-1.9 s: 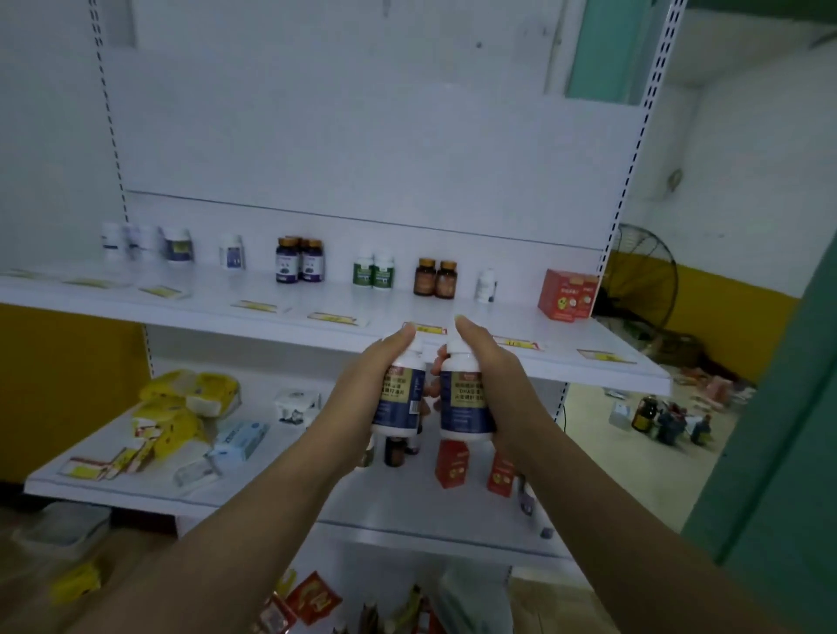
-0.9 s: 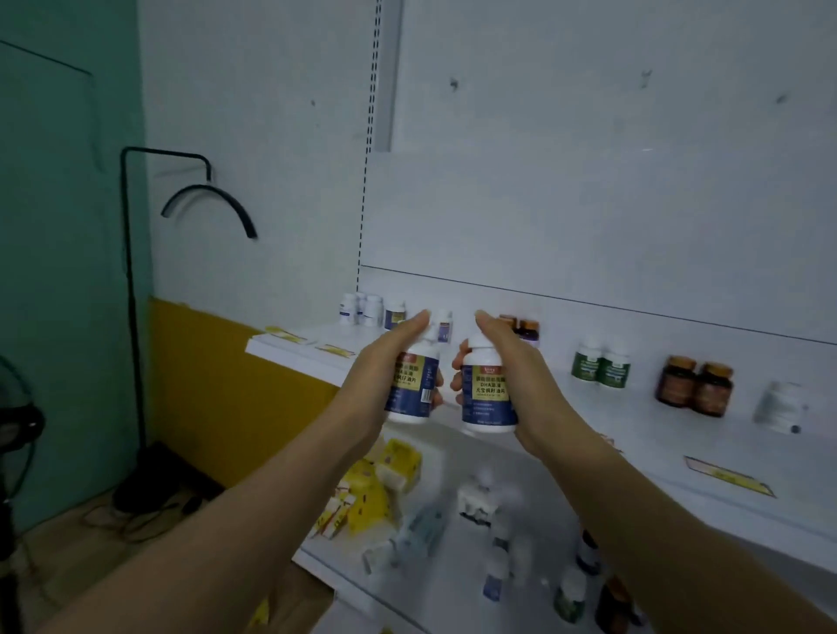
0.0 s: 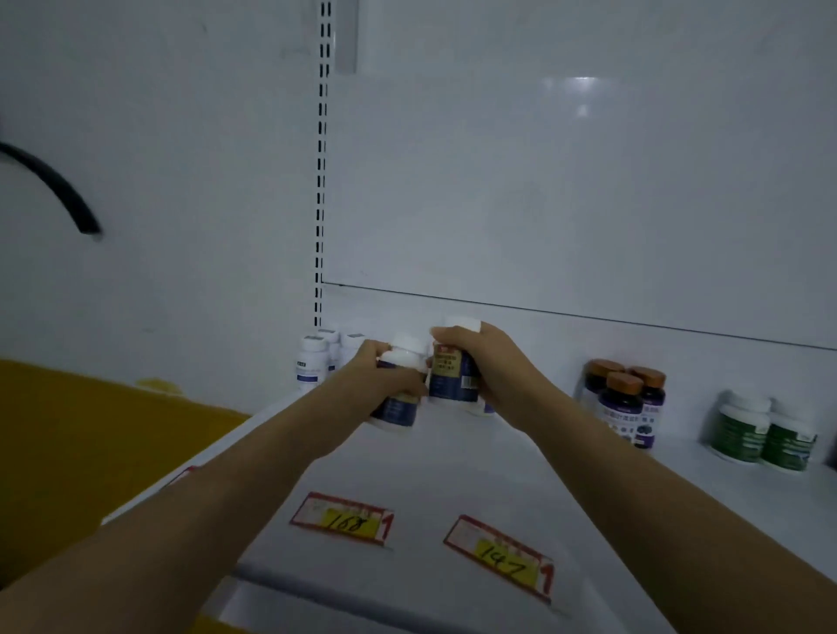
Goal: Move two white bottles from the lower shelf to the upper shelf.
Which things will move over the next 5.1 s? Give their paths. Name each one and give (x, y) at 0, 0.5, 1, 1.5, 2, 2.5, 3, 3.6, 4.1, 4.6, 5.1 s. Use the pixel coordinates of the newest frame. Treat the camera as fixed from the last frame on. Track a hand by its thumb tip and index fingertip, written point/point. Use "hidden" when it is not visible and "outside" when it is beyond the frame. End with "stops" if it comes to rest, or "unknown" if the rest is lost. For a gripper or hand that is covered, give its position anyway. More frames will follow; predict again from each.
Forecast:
white bottle with navy and yellow label: (455, 365) (428, 379) stops
left hand: (429, 388)/(415, 359) (405, 387)/(404, 364) (406, 396)/(405, 365) (408, 414)/(398, 384) (387, 416)/(383, 403) (488, 592)/(467, 516) unknown
right hand: (426, 331)/(434, 345) (407, 363)/(422, 350) (412, 360)/(439, 346) (416, 368)/(439, 342) (433, 398)/(445, 375) (601, 603)/(607, 534) unknown

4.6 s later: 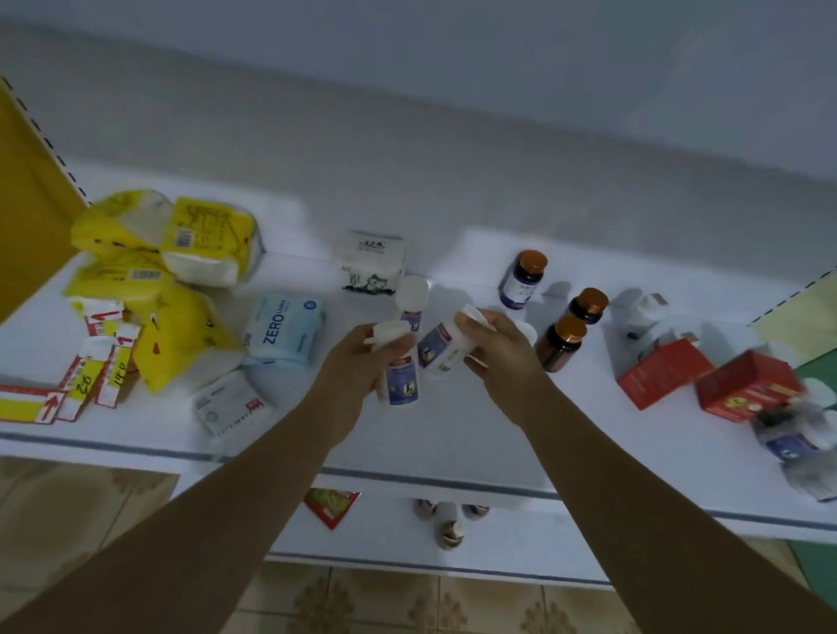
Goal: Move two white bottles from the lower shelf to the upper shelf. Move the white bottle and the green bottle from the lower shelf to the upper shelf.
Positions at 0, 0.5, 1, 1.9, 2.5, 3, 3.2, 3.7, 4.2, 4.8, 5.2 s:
white bottle with blue and red label: (398, 366) (346, 432) hidden hidden outside outside outside outside outside stops
white bottle with blue and red label: (449, 341) (485, 397) hidden hidden outside outside outside outside outside stops
left hand: (415, 335)/(406, 331) (372, 317)/(425, 331) unknown
right hand: (455, 318)/(457, 317) (482, 281)/(416, 320) unknown

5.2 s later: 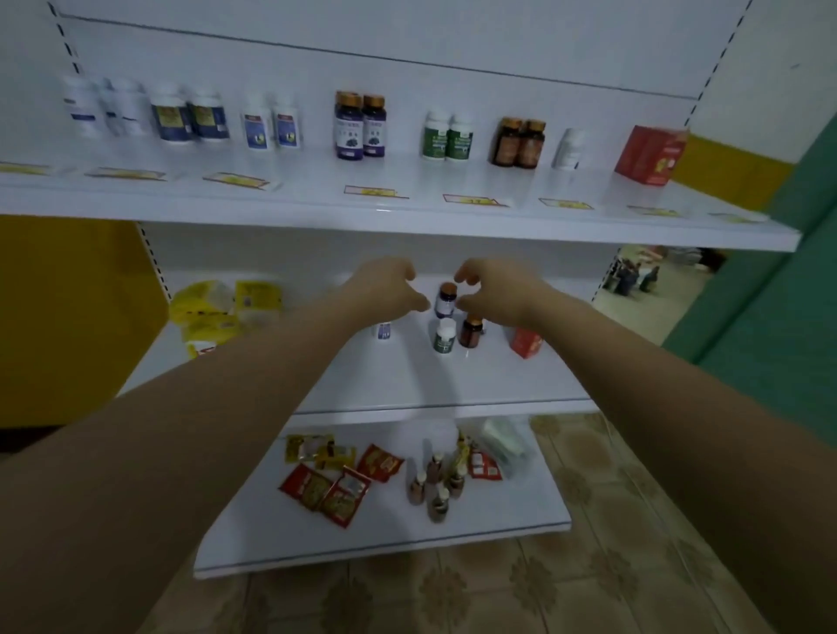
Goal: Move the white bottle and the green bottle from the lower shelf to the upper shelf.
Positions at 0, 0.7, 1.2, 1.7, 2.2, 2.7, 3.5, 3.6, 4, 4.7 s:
white bottle with blue and red label: (383, 329) (383, 329) (383, 329) (385, 315) (429, 325) (473, 296) (597, 155) (584, 149) (493, 122) (375, 104)
white bottle with green label: (445, 336) (445, 336) (445, 336) (445, 339) (458, 330) (515, 296) (658, 149) (652, 144) (567, 134) (443, 141)
left hand: (432, 300)/(412, 273) (470, 348)/(451, 332) (418, 339)/(396, 327) (397, 321)/(379, 304) (436, 308)/(426, 304) (497, 259)/(495, 268) (651, 89)/(626, 111) (635, 86)/(612, 107) (530, 66)/(520, 88) (402, 70)/(397, 86)
right hand: (456, 297)/(454, 273) (518, 347)/(512, 327) (470, 338)/(468, 317) (445, 332)/(442, 320) (454, 317)/(455, 315) (506, 257)/(491, 271) (680, 67)/(623, 96) (664, 72)/(623, 96) (555, 72)/(533, 102) (435, 128)/(449, 125)

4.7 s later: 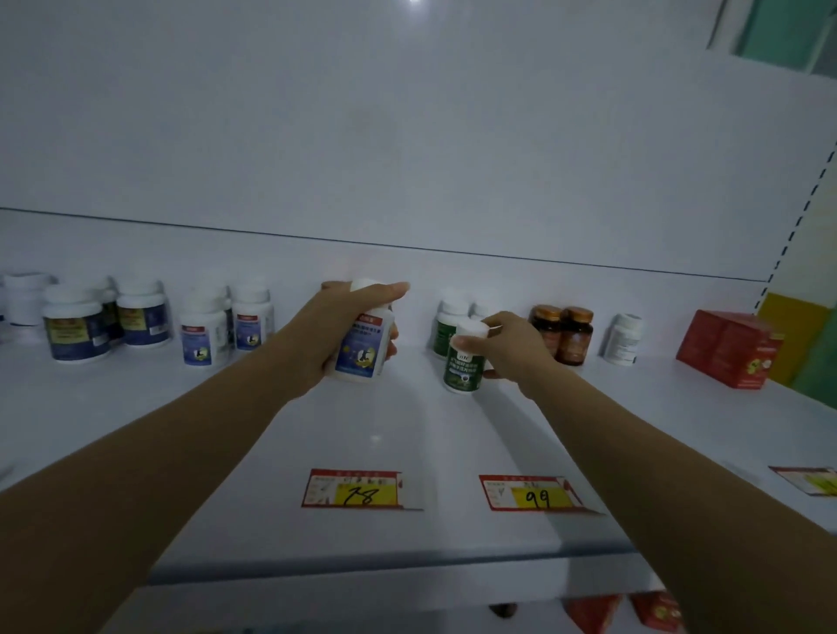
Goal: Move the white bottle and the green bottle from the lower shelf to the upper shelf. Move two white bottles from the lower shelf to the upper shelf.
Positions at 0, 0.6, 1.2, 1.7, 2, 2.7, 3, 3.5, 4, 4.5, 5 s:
white bottle with blue and red label: (366, 333) (336, 341) (261, 330) (252, 335) (249, 337) (248, 325) stops
white bottle with green label: (466, 357) (456, 343) stops
left hand: (409, 290)/(401, 307) (370, 296)/(363, 308) (302, 328)/(278, 298) (271, 331)/(250, 294) (266, 329)/(248, 295) (263, 341)/(264, 289) (321, 387)/(304, 347) (692, 542)/(634, 465) outside outside/(669, 626) (740, 632)/(729, 596)
right hand: (454, 342)/(472, 331) (454, 330)/(470, 314) (421, 300)/(442, 263) (312, 351)/(315, 326) (351, 368)/(354, 349) (376, 372)/(384, 351) (428, 393)/(430, 370) (783, 564)/(748, 516) outside outside/(800, 633) outside

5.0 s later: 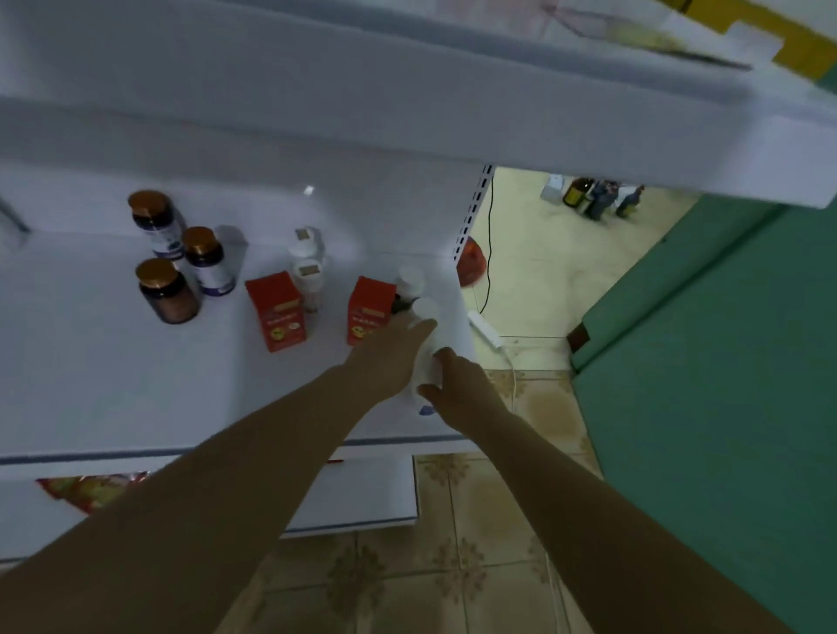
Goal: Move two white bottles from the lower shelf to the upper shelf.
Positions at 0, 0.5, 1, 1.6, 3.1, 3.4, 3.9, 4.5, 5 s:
white bottle with blue and red label: (408, 368) (406, 380) (172, 491) hidden hidden hidden hidden hidden hidden
white bottle with blue label: (426, 388) (444, 398) (336, 480) hidden hidden hidden hidden hidden hidden
left hand: (412, 350)/(431, 319) (424, 383)/(420, 348) (231, 379)/(271, 365) unknown
right hand: (423, 386)/(435, 361) (426, 374)/(452, 366) (219, 301)/(252, 325) unknown

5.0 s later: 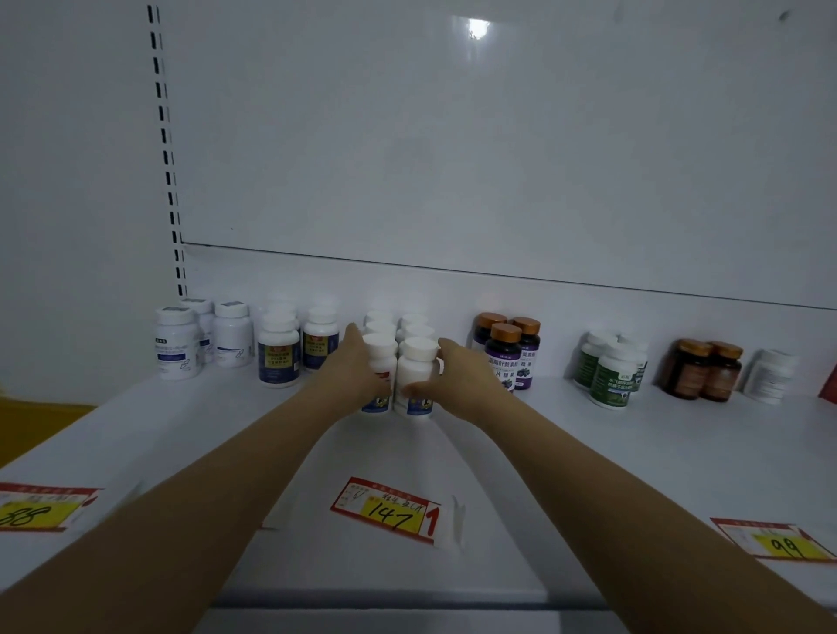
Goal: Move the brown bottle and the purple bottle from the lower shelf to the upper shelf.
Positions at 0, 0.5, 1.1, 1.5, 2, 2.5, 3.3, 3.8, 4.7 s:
brown bottle with orange cap: (642, 628) (642, 628) (642, 628) (642, 628) (642, 628) outside outside outside (542, 419)
purple bottle with orange cap: (648, 591) (648, 591) (648, 591) (648, 591) (648, 591) (647, 601) outside outside (597, 402)
left hand: (391, 387)/(366, 346) (433, 435)/(402, 418) outside outside outside/(678, 633) (661, 629)/(644, 613) outside outside (581, 388)/(569, 377)
right hand: (405, 387)/(425, 352) (494, 437)/(508, 403) outside outside outside/(727, 605) (648, 590)/(641, 573) outside outside (590, 373)/(581, 356)

